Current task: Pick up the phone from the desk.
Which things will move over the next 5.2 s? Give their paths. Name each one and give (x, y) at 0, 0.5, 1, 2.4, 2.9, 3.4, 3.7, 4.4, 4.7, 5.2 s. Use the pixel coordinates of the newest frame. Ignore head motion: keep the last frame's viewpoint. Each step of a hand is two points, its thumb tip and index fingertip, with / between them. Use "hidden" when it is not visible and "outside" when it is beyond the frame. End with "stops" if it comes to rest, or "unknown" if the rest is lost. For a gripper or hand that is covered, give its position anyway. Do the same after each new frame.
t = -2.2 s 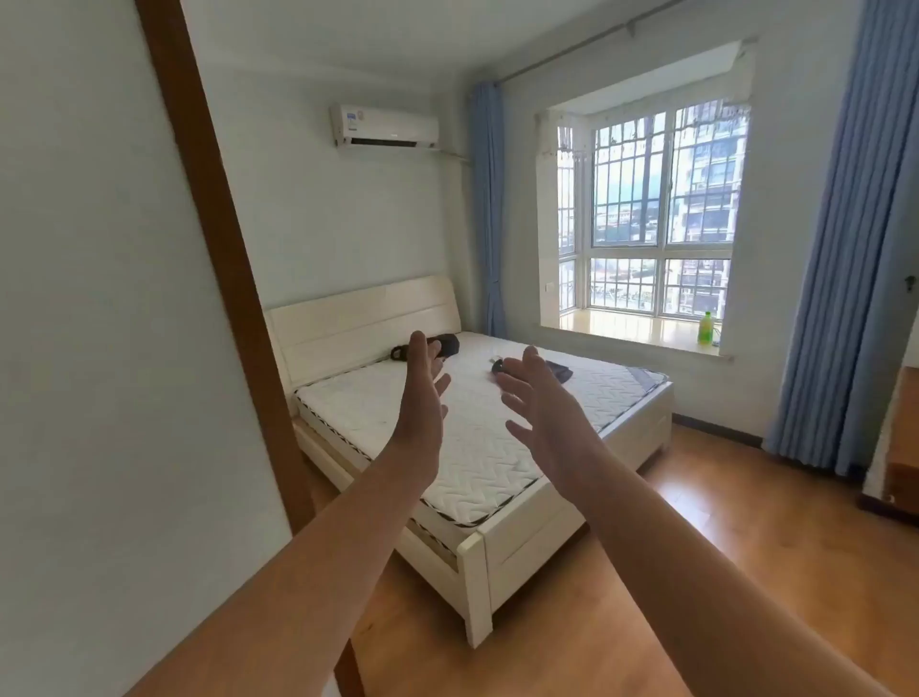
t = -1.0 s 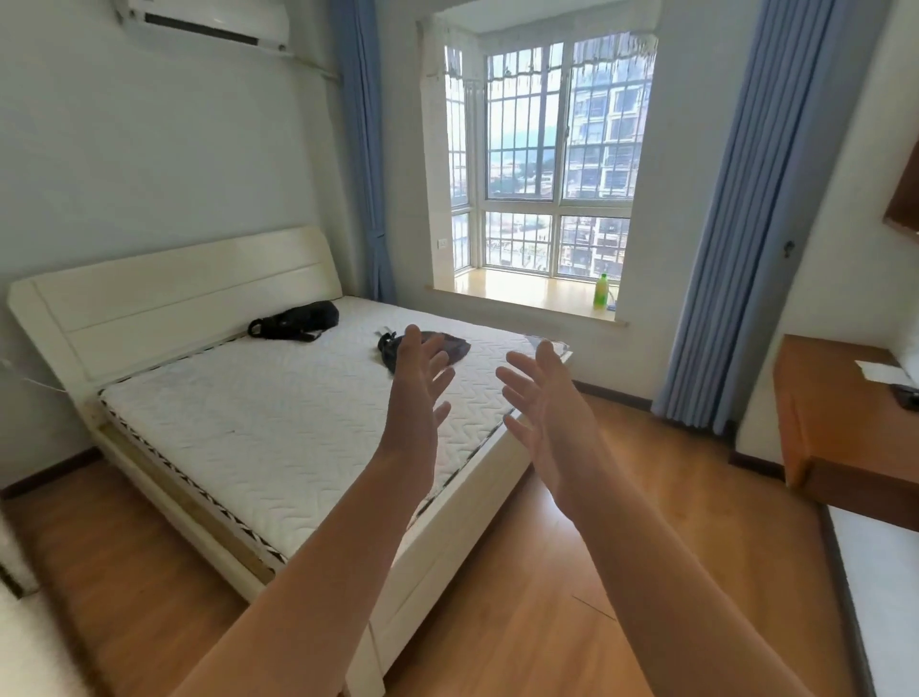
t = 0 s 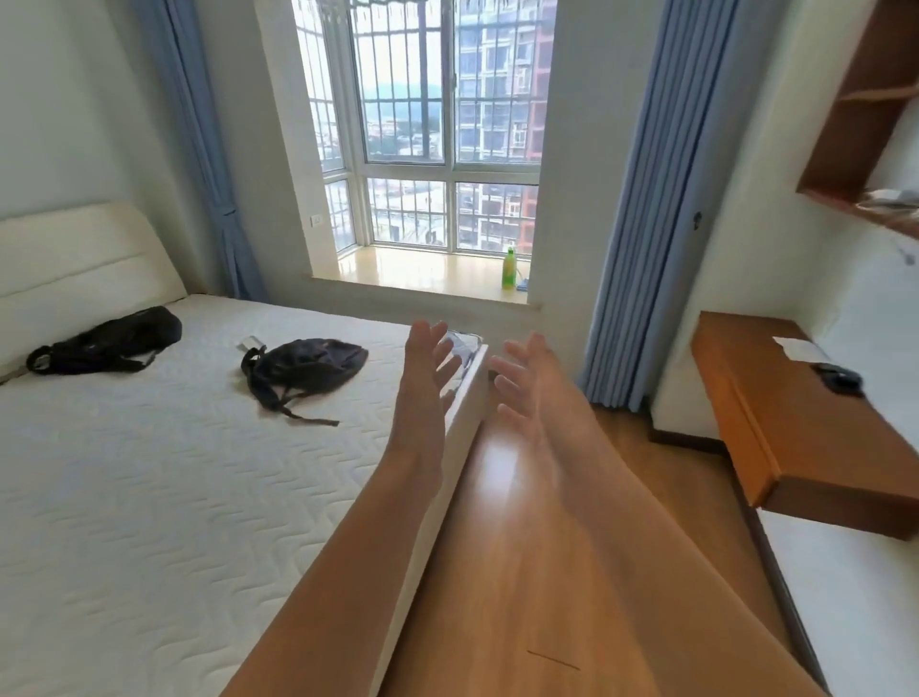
left hand: (421, 323)/(453, 316) (464, 255)/(481, 259) (478, 207)/(488, 213) (540, 172)/(549, 176) (585, 161)/(598, 166) (646, 174)/(664, 183) (687, 178)/(710, 190) (736, 207)/(762, 221) (753, 225)/(771, 235) (780, 228)/(800, 240)
right hand: (530, 329)/(501, 337) (533, 261)/(510, 271) (534, 209)/(513, 223) (579, 171)/(566, 179) (619, 166)/(615, 172) (675, 180)/(678, 186) (718, 187)/(723, 194) (764, 223)/(770, 233) (772, 228)/(784, 240) (799, 241)/(806, 255)

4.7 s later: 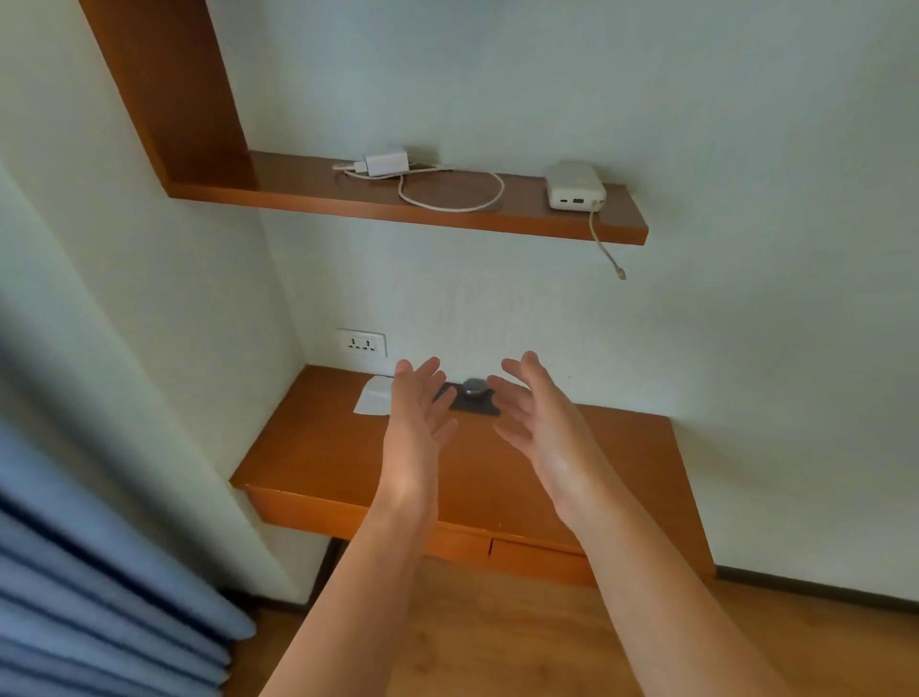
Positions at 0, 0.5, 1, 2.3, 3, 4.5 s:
left hand: (408, 362)/(439, 351) (420, 321)/(444, 314) (433, 292)/(445, 296) (463, 321)/(470, 340) (447, 360)/(449, 375) (484, 390)/(482, 376)
right hand: (523, 359)/(507, 352) (498, 330)/(486, 336) (490, 301)/(478, 311) (492, 328)/(489, 342) (496, 370)/(497, 380) (510, 367)/(508, 372)

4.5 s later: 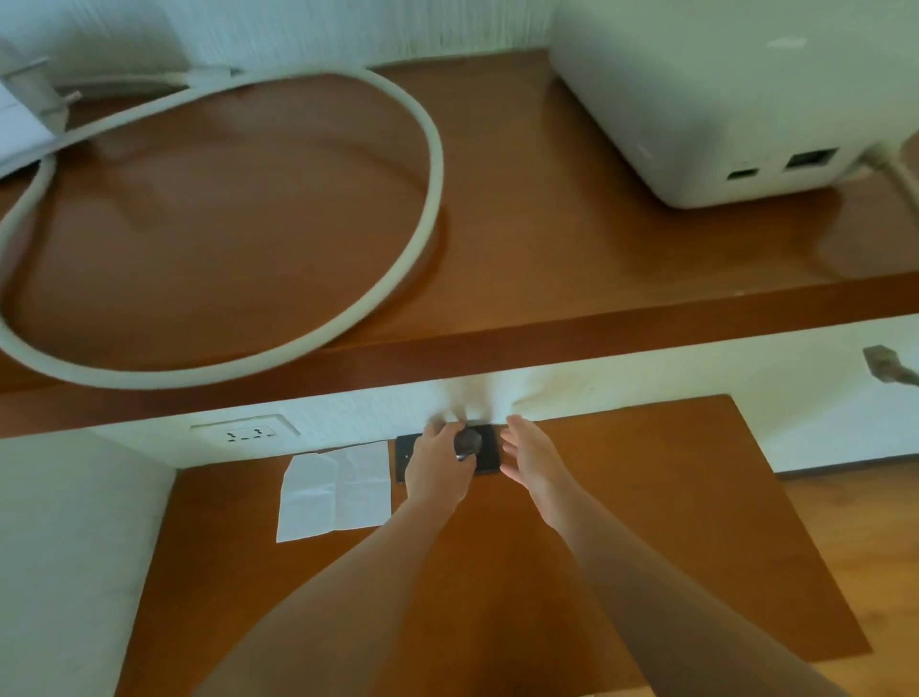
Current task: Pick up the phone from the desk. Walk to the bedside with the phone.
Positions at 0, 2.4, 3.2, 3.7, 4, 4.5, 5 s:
black smartphone: (480, 454) (449, 454) (451, 444) (445, 465) (444, 479) (373, 520) (198, 567)
small dark oval earbud case: (467, 443) (561, 453) stops
left hand: (472, 449)/(461, 421) (372, 430)/(382, 435) (404, 432)/(404, 434) (447, 480)/(438, 466) (448, 491)/(436, 482) (371, 534)/(359, 520) (188, 581)/(208, 545)
right hand: (508, 418)/(505, 421) (501, 420)/(497, 431) (484, 441)/(491, 439) (482, 471)/(487, 459) (481, 460)/(486, 458) (474, 455)/(436, 468) (345, 533)/(348, 486)

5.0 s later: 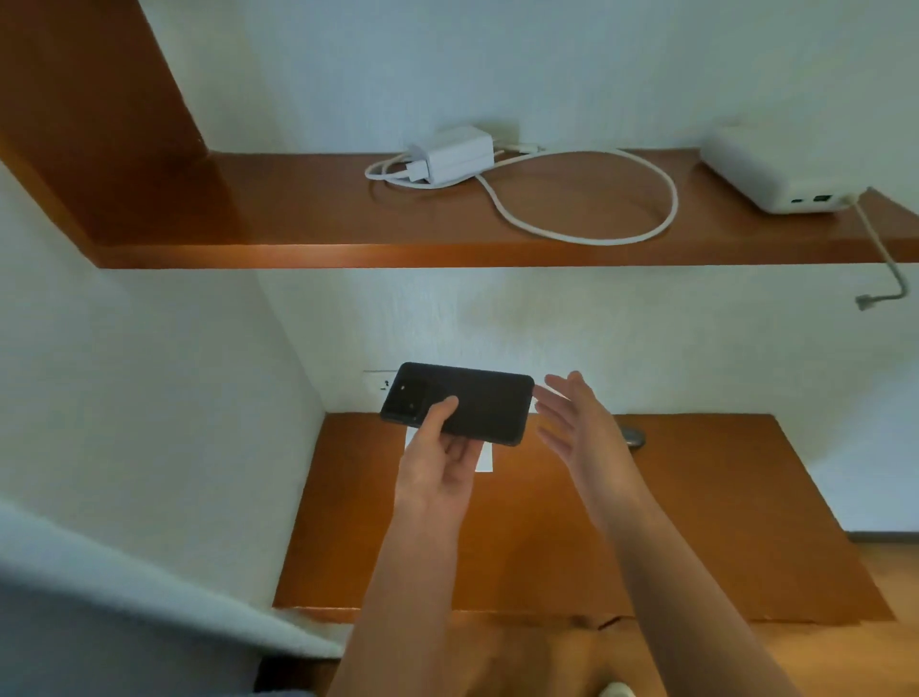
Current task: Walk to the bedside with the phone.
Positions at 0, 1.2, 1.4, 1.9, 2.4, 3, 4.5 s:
black smartphone: (458, 402) outside outside outside hidden hidden hidden
left hand: (462, 402)/(453, 399) outside outside outside unknown

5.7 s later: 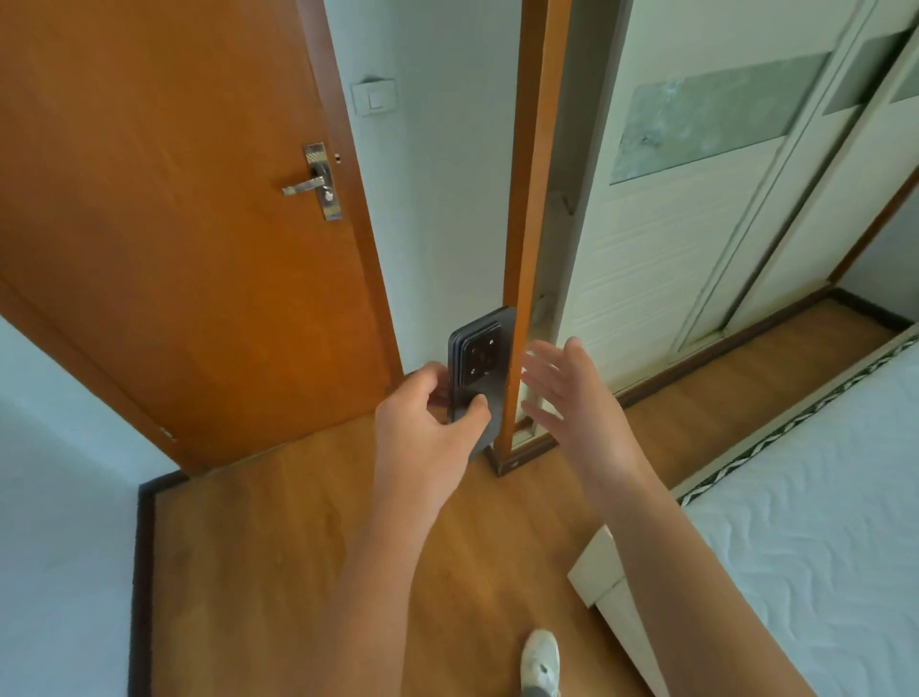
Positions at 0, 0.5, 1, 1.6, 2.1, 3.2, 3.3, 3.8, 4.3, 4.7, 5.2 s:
black smartphone: (482, 377) (579, 246) (659, 163) (714, 135) (794, 140) (868, 98) (875, 96) outside outside outside outside
left hand: (485, 393)/(468, 373) (581, 257)/(570, 243) (659, 172)/(653, 164) (710, 146)/(708, 138) (792, 150)/(791, 137) (866, 105)/(863, 97) (872, 103)/(870, 95) outside outside outside outside
right hand: (567, 339)/(531, 338) (636, 222)/(604, 229) (717, 173)/(687, 184) (768, 149)/(753, 159) (865, 138)/(844, 152) outside/(904, 99) outside/(913, 94) outside outside outside outside

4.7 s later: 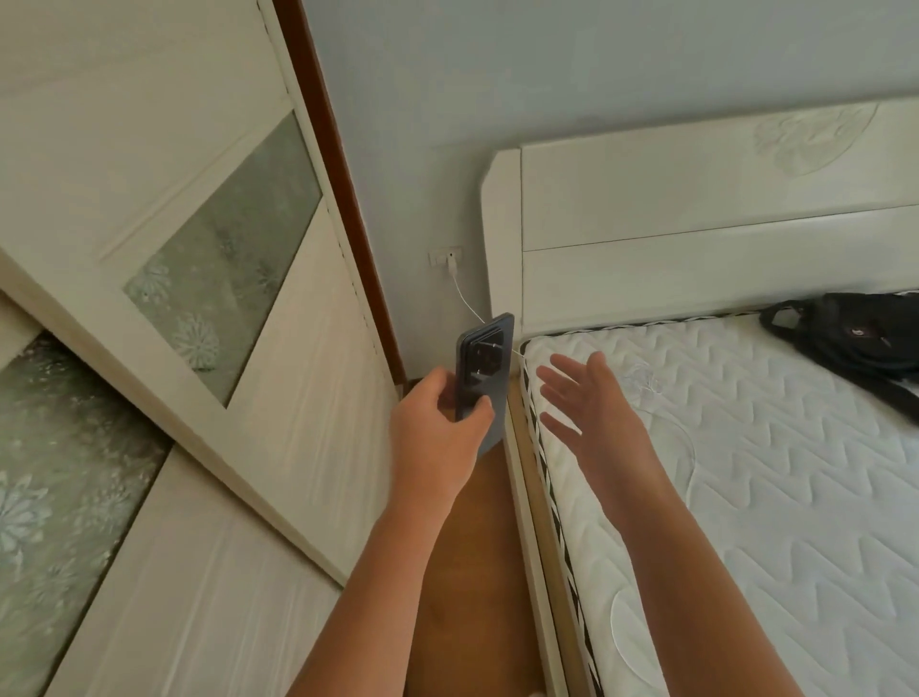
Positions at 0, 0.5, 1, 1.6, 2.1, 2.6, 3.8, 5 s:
black smartphone: (484, 381) (550, 292) (688, 317) outside outside outside (783, 309) (717, 273)
left hand: (492, 394)/(480, 385) (556, 303)/(549, 291) (694, 321)/(687, 313) outside outside outside (789, 301)/(794, 298) (716, 273)/(720, 276)
right hand: (588, 354)/(549, 351) (633, 276)/(601, 276) (768, 311)/(739, 318) outside outside outside (861, 309)/(844, 310) (734, 287)/(726, 292)

